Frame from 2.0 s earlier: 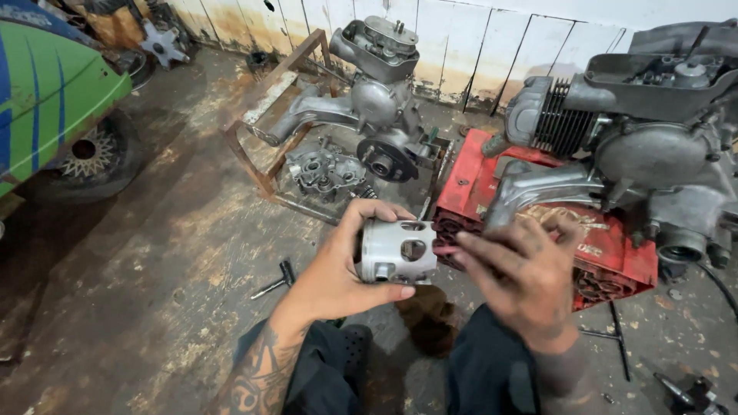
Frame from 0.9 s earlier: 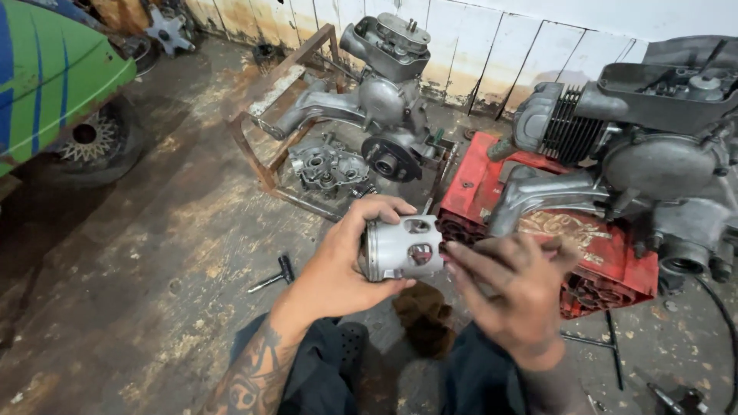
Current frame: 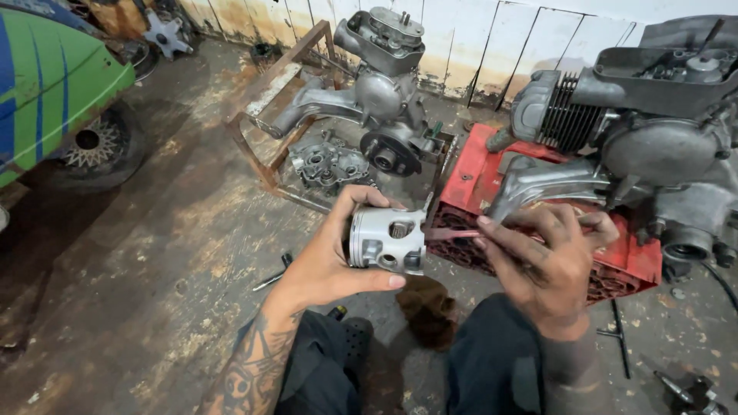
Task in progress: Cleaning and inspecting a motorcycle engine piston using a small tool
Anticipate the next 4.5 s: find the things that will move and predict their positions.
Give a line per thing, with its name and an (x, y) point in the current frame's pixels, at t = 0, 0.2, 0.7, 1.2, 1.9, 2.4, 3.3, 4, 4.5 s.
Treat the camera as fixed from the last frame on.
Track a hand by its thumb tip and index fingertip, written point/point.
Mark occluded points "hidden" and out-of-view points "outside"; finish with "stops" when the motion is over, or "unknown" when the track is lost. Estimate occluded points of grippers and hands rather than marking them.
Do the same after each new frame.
silver engine piston: (386, 240) (380, 240) (368, 240) (373, 234) (376, 228) (377, 226) (405, 244) (413, 253) (365, 213)
red-handled toothbrush: (473, 234) (462, 247) (449, 259) (462, 255) (489, 218) (504, 212) (447, 236) (480, 235) (477, 220)
left hand: (396, 286)/(384, 206) (386, 286)/(380, 205) (351, 277)/(379, 200) (365, 260)/(383, 202) (358, 208)/(389, 230) (359, 208)/(387, 221) (416, 276)/(400, 219) (425, 295)/(407, 225) (385, 241)/(350, 184)
right hand: (478, 238)/(478, 221) (471, 254)/(470, 231) (456, 260)/(457, 243) (471, 254)/(472, 240) (498, 223)/(500, 207) (507, 230)/(508, 212) (456, 246)/(452, 224) (458, 247)/(453, 226) (486, 238)/(492, 216)

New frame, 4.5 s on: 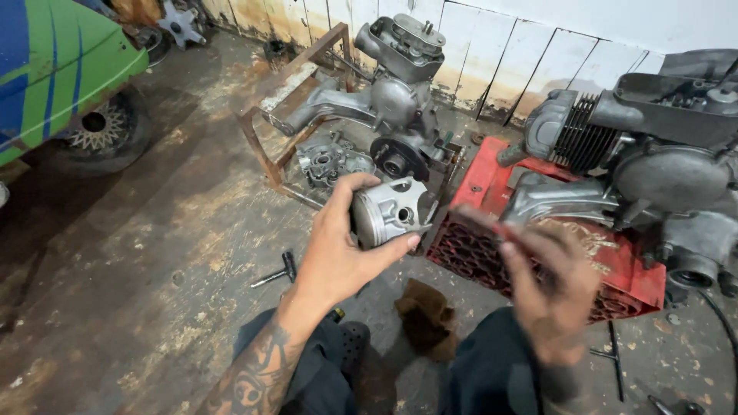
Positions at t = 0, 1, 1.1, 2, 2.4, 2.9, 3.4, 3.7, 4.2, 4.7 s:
silver engine piston: (390, 213) (399, 217) (399, 217) (393, 210) (401, 210) (401, 205) (381, 204) (384, 206) (390, 207) (406, 220)
red-handled toothbrush: (498, 228) (465, 264) (460, 259) (480, 246) (465, 253) (465, 252) (482, 252) (488, 235) (476, 243) (457, 255)
left hand: (409, 243)/(377, 184) (398, 247)/(399, 190) (400, 248)/(399, 191) (411, 244)/(379, 177) (406, 246)/(400, 183) (410, 242)/(388, 180) (407, 244)/(357, 174) (410, 246)/(362, 177) (409, 238)/(382, 186) (390, 203)/(427, 212)
right hand: (506, 247)/(515, 225) (466, 277)/(471, 262) (465, 275)/(468, 261) (489, 261)/(482, 247) (473, 262)/(472, 255) (471, 263)/(472, 254) (490, 265)/(485, 253) (496, 247)/(495, 239) (484, 255)/(483, 244) (466, 265)/(465, 249)

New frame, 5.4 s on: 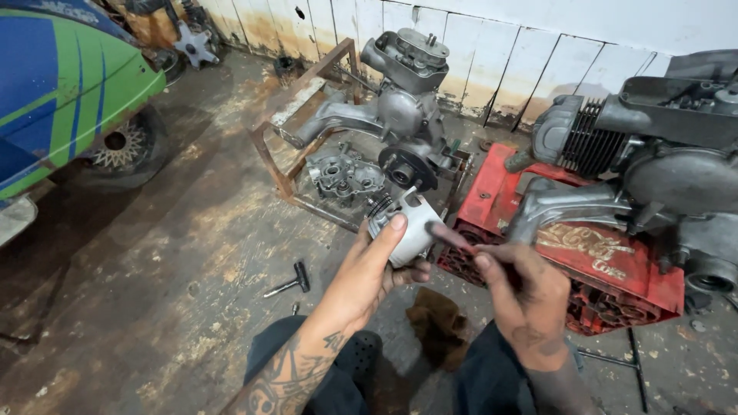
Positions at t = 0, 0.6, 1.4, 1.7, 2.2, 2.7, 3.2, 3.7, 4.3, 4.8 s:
silver engine piston: (405, 228) (407, 228) (394, 224) (393, 225) (390, 235) (396, 236) (387, 231) (392, 235) (398, 228) (397, 227)
red-handled toothbrush: (474, 250) (468, 252) (451, 263) (474, 254) (455, 280) (451, 280) (474, 256) (453, 270) (457, 258) (467, 252)
left hand: (397, 224)/(400, 215) (369, 205)/(428, 236) (352, 203)/(412, 247) (359, 205)/(422, 232) (362, 213)/(419, 247) (365, 212)/(421, 247) (362, 210)/(413, 240) (362, 213)/(404, 261) (360, 210)/(418, 243) (362, 208)/(419, 229)
right hand: (483, 262)/(482, 253) (476, 263)/(477, 249) (463, 273)/(465, 259) (484, 265)/(487, 249) (468, 289)/(469, 270) (461, 288)/(466, 265) (482, 267)/(488, 248) (460, 277)/(467, 259) (465, 269)/(471, 252) (475, 261)/(481, 246)

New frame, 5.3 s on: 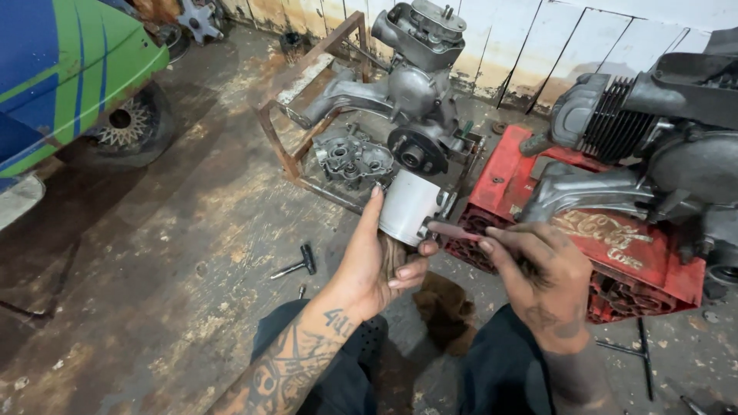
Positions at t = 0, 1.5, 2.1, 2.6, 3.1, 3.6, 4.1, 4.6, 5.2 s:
silver engine piston: (412, 209) (410, 209) (410, 210) (410, 210) (414, 213) (433, 224) (436, 225) (437, 225) (432, 222)
red-handled toothbrush: (477, 237) (474, 244) (482, 236) (471, 244) (508, 229) (508, 224) (498, 229) (493, 234) (517, 229)
left hand: (377, 189)/(433, 215) (360, 179)/(437, 234) (360, 182)/(440, 229) (366, 184)/(453, 236) (374, 184)/(428, 220) (416, 222)/(417, 209) (426, 237)/(419, 209) (434, 228)/(424, 210) (440, 251)/(415, 194)
right hand: (486, 247)/(491, 233) (483, 244)/(487, 238) (490, 234)/(497, 232) (478, 244)/(486, 240) (512, 233)/(511, 229) (516, 229)/(510, 228) (505, 234)/(500, 235) (499, 238)/(492, 238) (524, 233)/(516, 233)

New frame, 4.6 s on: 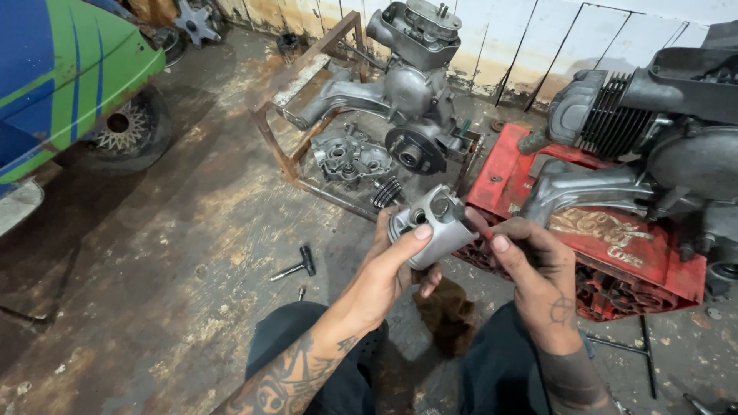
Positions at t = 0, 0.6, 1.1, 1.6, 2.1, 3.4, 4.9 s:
silver engine piston: (431, 226) (425, 223) (418, 234) (417, 249) (408, 231) (425, 243) (424, 236)
red-handled toothbrush: (489, 234) (513, 228) (522, 227) (529, 230) (525, 230) (481, 259) (486, 242)
left hand: (427, 229)/(418, 210) (433, 253)/(408, 195) (414, 284)/(408, 192) (398, 297)/(409, 206) (403, 275)/(404, 193) (411, 276)/(429, 222) (411, 271)/(426, 211)
right hand: (495, 237)/(488, 238) (520, 232)/(513, 232) (532, 229)/(526, 226) (540, 237)/(530, 232) (535, 240)/(532, 228) (479, 262)/(488, 253) (488, 249)/(501, 239)

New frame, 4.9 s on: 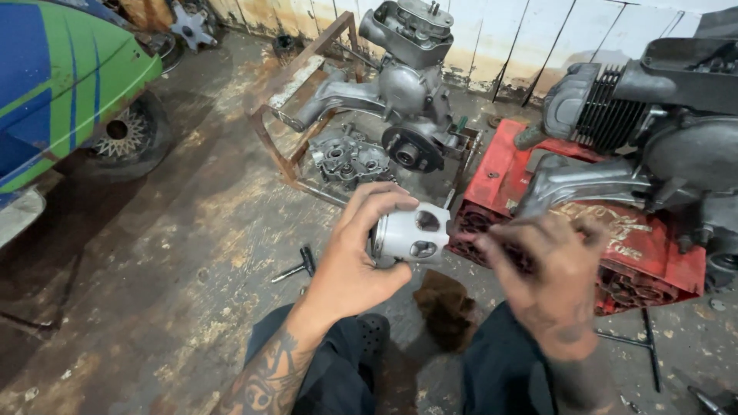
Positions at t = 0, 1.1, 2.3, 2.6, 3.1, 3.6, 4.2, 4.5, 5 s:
silver engine piston: (412, 233) (407, 233) (423, 248) (424, 249) (426, 249) (426, 252) (331, 215) (257, 251) (325, 262)
red-handled toothbrush: (475, 237) (486, 238) (475, 248) (463, 267) (510, 213) (456, 257) (577, 231) (547, 280) (515, 334)
left hand: (401, 267)/(413, 208) (400, 267)/(411, 205) (414, 282)/(422, 214) (412, 282)/(423, 215) (417, 285)/(425, 213) (433, 289)/(428, 209) (369, 243)/(327, 172) (283, 265)/(244, 221) (333, 276)/(322, 240)
right hand: (477, 244)/(490, 234) (490, 245)/(505, 233) (480, 255)/(487, 241) (467, 269)/(474, 248) (508, 231)/(512, 219) (466, 247)/(435, 234) (564, 250)/(572, 223) unknown

